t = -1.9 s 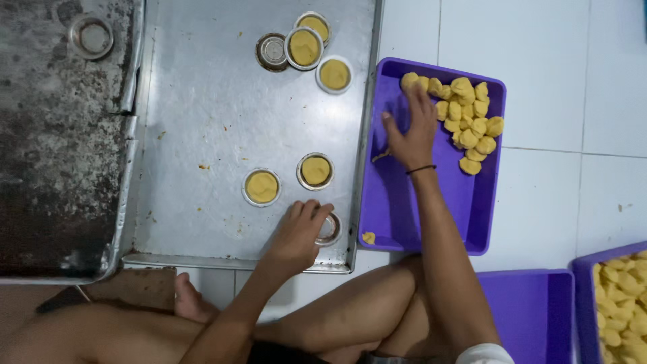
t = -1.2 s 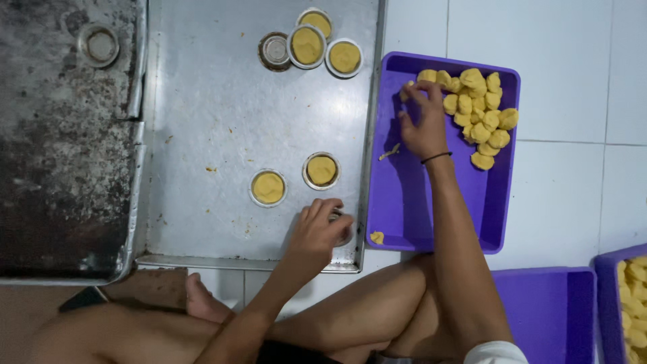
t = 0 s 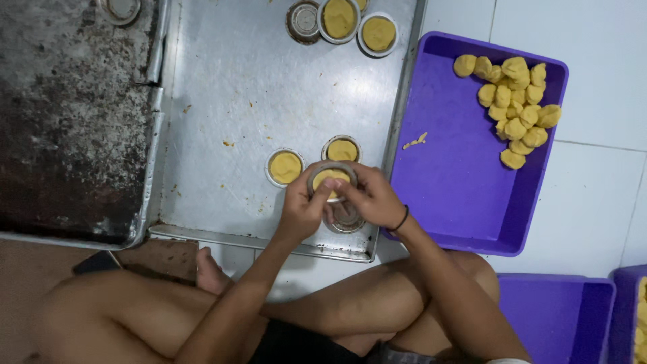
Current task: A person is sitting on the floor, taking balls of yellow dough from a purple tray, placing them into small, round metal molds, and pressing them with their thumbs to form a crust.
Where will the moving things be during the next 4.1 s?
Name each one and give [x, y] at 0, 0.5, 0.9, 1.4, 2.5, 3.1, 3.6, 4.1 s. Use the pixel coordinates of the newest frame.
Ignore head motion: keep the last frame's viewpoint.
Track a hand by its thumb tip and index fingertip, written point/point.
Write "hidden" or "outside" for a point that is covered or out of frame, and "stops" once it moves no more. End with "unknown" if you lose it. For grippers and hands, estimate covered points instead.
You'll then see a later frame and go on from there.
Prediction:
round metal mold: [332, 181] [332, 178] [331, 180] [328, 181] [374, 139] stops
yellow dough ball: [330, 182] [331, 178] [331, 180] [328, 182] [374, 139] stops
yellow dough ball: [464, 66] [464, 66] [464, 66] [464, 66] [463, 65] [451, 74] [326, 177] [328, 182]
left hand: [330, 176]/[337, 159] [335, 183]/[335, 158] [337, 187]/[333, 162] [311, 173]/[323, 175] [313, 165]/[321, 169] [318, 168]/[330, 171] [309, 158]/[326, 157] [333, 181]/[335, 163]
right hand: [334, 181]/[331, 182] [344, 169]/[345, 149] [342, 168]/[347, 159] [337, 174]/[341, 166] [440, 100]/[454, 71] [429, 100]/[439, 92] [322, 190]/[320, 165] [337, 170]/[340, 187]

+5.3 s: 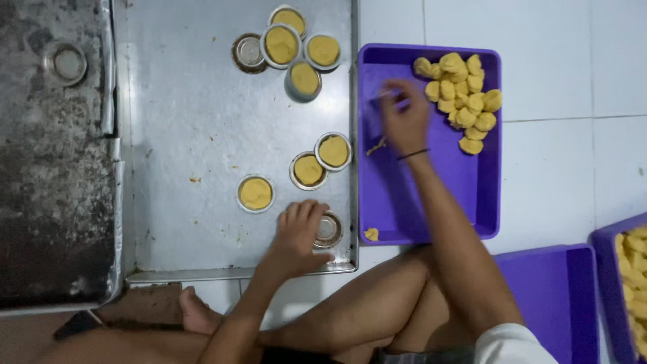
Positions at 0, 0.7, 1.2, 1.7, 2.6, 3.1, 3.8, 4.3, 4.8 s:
round metal mold: [325, 230] [315, 210] [292, 194] [297, 196] [318, 107] stops
round metal mold: hidden [320, 233] [320, 233] [320, 233] [327, 233] [332, 229] [297, 188] [297, 199] [299, 194]
yellow dough ball: [423, 67] [389, 93] [289, 194] [293, 195] [318, 107] stops
yellow dough ball: hidden [448, 67] [448, 67] [448, 67] [453, 65] [402, 86] [297, 194] [296, 200] [298, 192]
yellow dough ball: hidden hidden [435, 75] [435, 75] [435, 75] [398, 98] [390, 87] stops
left hand: [336, 262]/[330, 210] [312, 201]/[305, 211] [288, 193]/[292, 184] [302, 199]/[300, 180] [314, 243]/[334, 213] [335, 232]/[326, 232] [278, 188]/[297, 187] [289, 194]/[299, 181] [303, 198]/[299, 177]
right hand: [387, 95]/[383, 85] [385, 103]/[390, 98] [295, 190]/[286, 176] [294, 189]/[287, 177] [418, 100]/[461, 60] [410, 83]/[413, 82] [284, 208]/[283, 157] [294, 187]/[287, 179] [293, 191]/[281, 170]

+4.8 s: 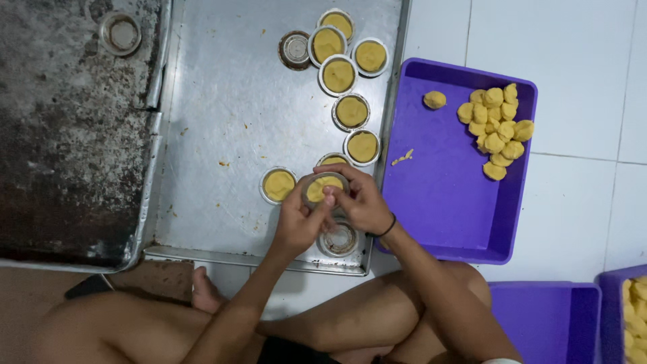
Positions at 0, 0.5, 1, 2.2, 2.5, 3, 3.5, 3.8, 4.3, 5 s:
round metal mold: [326, 191] [328, 192] [338, 142] stops
round metal mold: [338, 239] [338, 239] [343, 240] [317, 191] [318, 188] [319, 192] [320, 190] [326, 194] [332, 195] [357, 138]
yellow dough ball: [325, 189] [326, 191] [337, 142] stops
yellow dough ball: [435, 100] [435, 100] [441, 112] [317, 193] [316, 190] [319, 193] [319, 191] [326, 195] [330, 195] [357, 138]
left hand: [331, 195]/[328, 174] [329, 193]/[330, 179] [328, 247]/[351, 223] [310, 184]/[317, 167] [308, 181]/[316, 162] [311, 187]/[318, 167] [317, 189]/[319, 173] [313, 188]/[327, 179] [331, 199]/[332, 178] [322, 240]/[347, 222]
right hand: [324, 188]/[315, 166] [351, 169]/[350, 155] [436, 111]/[443, 102] [319, 205]/[317, 200] [322, 209]/[323, 161] [336, 188]/[335, 188] [340, 195]/[340, 166] [335, 182]/[330, 183] [332, 179]/[329, 182] [472, 125]/[495, 101]

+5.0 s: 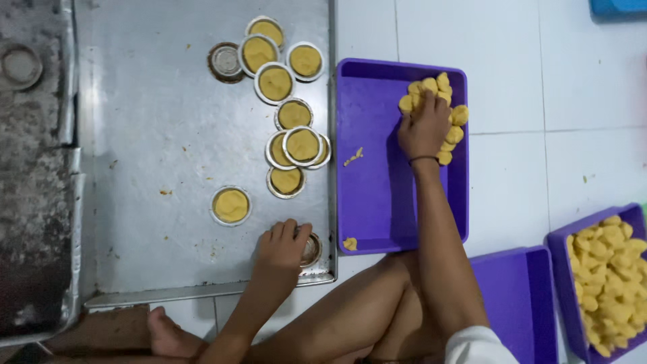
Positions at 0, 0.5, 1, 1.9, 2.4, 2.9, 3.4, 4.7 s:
round metal mold: [307, 249] [306, 248] [288, 217] [282, 210] [276, 213] [225, 100] stops
round metal mold: hidden hidden [300, 246] [300, 246] [300, 246] [300, 246] [308, 244] [274, 203]
yellow dough ball: [406, 103] [382, 105] [298, 173] [278, 212] [275, 213] [225, 99] stops
yellow dough ball: hidden hidden hidden hidden hidden hidden [431, 129] [301, 186]
left hand: [282, 254]/[304, 232] [301, 249]/[305, 235] [283, 209]/[275, 225] [280, 215]/[282, 190] [278, 210]/[279, 190] [306, 226]/[286, 198] [297, 263]/[315, 225] [258, 200]/[272, 193]
right hand: [409, 116]/[425, 91] [385, 104]/[390, 90] [285, 181]/[294, 169] [279, 193]/[289, 211] [277, 204]/[275, 212] [416, 108]/[424, 94] [438, 126]/[454, 99] [290, 199]/[288, 182]

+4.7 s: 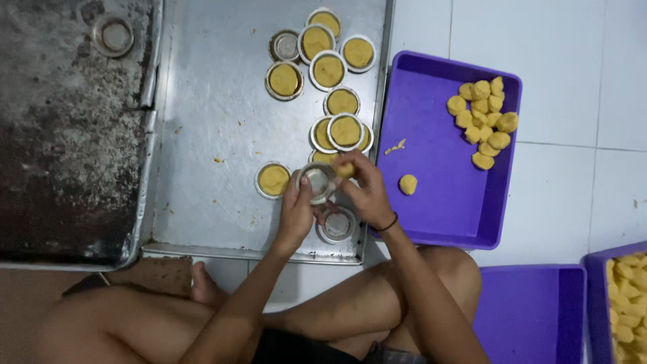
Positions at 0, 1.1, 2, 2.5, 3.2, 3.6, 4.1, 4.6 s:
round metal mold: [316, 183] [326, 192] [298, 173] [241, 136] stops
round metal mold: [337, 224] [337, 224] [337, 224] [341, 228] [336, 231] [324, 197] stops
yellow dough ball: [345, 169] [324, 193] [298, 172] [241, 134] stops
yellow dough ball: [407, 184] [407, 184] [409, 183] [437, 156] [397, 147] [333, 194] [324, 193] [324, 197]
left hand: [303, 178]/[316, 173] [327, 191]/[330, 178] [299, 170]/[307, 171] [338, 246]/[349, 212] [337, 237]/[334, 227] [308, 178]/[328, 175] [326, 192]/[331, 174] [331, 194]/[336, 178]
right hand: [334, 179]/[335, 163] [328, 179]/[333, 195] [397, 190]/[411, 178] [441, 132]/[442, 146] [397, 140]/[401, 136] [322, 197]/[325, 182] [325, 192]/[318, 190] [326, 190]/[324, 201]

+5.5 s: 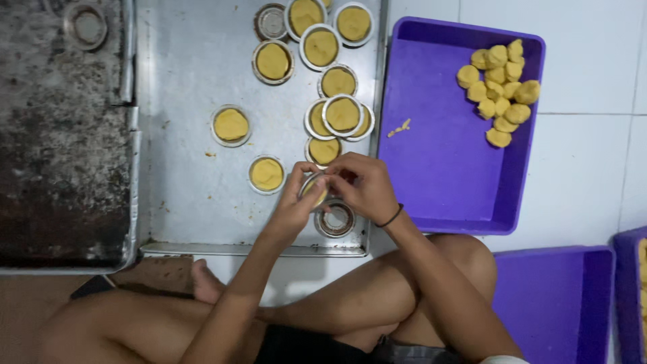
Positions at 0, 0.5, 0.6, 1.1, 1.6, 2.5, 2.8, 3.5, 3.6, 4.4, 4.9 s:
round metal mold: [313, 189] [332, 173] stops
round metal mold: hidden [278, 182] [289, 184] [299, 187] [309, 188] [313, 183] [317, 183] [323, 181] [318, 178] [314, 190] [309, 181]
yellow dough ball: [314, 190] [332, 172] stops
yellow dough ball: hidden hidden hidden hidden [466, 81] [358, 145] [318, 186] [321, 181] [317, 176] [313, 190] [309, 181]
yellow dough ball: hidden hidden hidden hidden [467, 103] [430, 124] stops
left hand: [319, 178]/[318, 170] [262, 162]/[272, 162] [276, 163]/[285, 166] [288, 168]/[297, 168] [314, 178]/[312, 165] [302, 168]/[312, 165] [310, 172]/[314, 167] [325, 181]/[323, 160] [317, 178]/[315, 159] [316, 180]/[311, 169] [268, 164]/[260, 164]
right hand: [325, 176]/[325, 173] [379, 128]/[383, 120] [435, 96]/[442, 92] [455, 110]/[490, 95] [481, 85]/[479, 71] [347, 158]/[356, 133] [309, 200]/[306, 163] [321, 179]/[315, 169] [315, 189]/[310, 170] [319, 170]/[322, 168] [363, 140]/[374, 132]

